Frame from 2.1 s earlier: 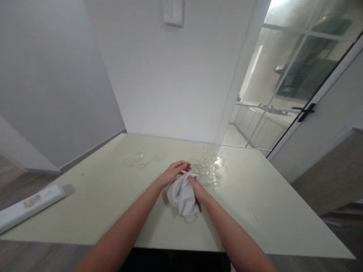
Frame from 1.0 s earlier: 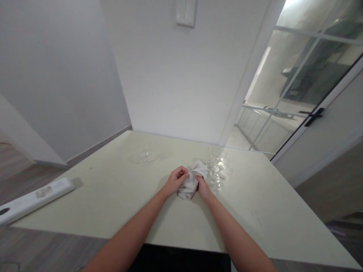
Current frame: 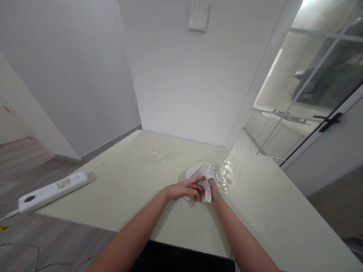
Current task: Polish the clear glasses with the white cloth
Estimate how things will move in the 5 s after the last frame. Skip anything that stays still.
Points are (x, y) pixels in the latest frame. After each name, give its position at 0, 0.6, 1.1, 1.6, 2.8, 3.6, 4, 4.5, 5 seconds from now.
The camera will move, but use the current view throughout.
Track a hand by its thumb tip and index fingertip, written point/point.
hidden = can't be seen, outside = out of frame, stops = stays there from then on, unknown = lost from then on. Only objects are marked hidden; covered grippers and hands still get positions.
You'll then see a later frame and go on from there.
white cloth: (201, 176) (203, 183) (199, 185) hidden (197, 187) (195, 190) (195, 196) (199, 183) (198, 198)
clear stemmed glass: (153, 154) (153, 154) (153, 154) (159, 155) (190, 177) (192, 180) (194, 181) (192, 177) (196, 180)
left hand: (197, 196)/(206, 182) (170, 159)/(168, 161) (159, 155)/(142, 153) (165, 155)/(157, 152) (184, 165)/(188, 174) (185, 167)/(189, 172) (189, 182)/(190, 175) (185, 166)/(188, 176) (191, 179)/(192, 176)
right hand: (206, 179)/(198, 186) (220, 174)/(202, 174) (215, 175)/(197, 180) unknown

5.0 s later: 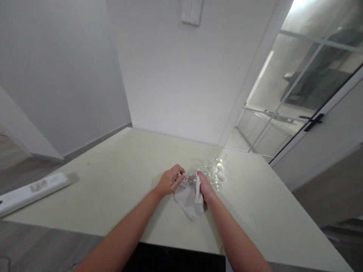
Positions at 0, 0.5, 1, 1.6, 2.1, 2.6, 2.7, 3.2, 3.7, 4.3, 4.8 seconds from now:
white cloth: (191, 196) (191, 183) (192, 181) (193, 179) (195, 180) (191, 190) stops
left hand: (184, 178)/(185, 175) (180, 167)/(180, 173) (184, 177)/(184, 174) (183, 169)/(182, 174) (181, 167)/(183, 173) (179, 171)/(181, 175) (179, 171)/(181, 175) (181, 173)/(180, 176) (181, 173)/(180, 176) (182, 173)/(180, 177) (184, 173)/(183, 177)
right hand: (198, 172)/(192, 176) (186, 185)/(191, 173) unknown

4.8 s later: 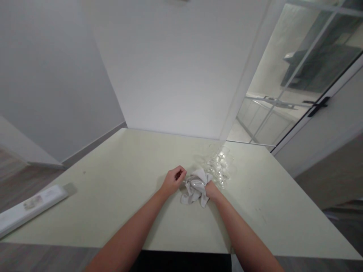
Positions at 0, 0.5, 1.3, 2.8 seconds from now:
left hand: (186, 173)/(185, 177) (186, 173)/(185, 178) (186, 172)/(185, 177) (181, 167)/(182, 176)

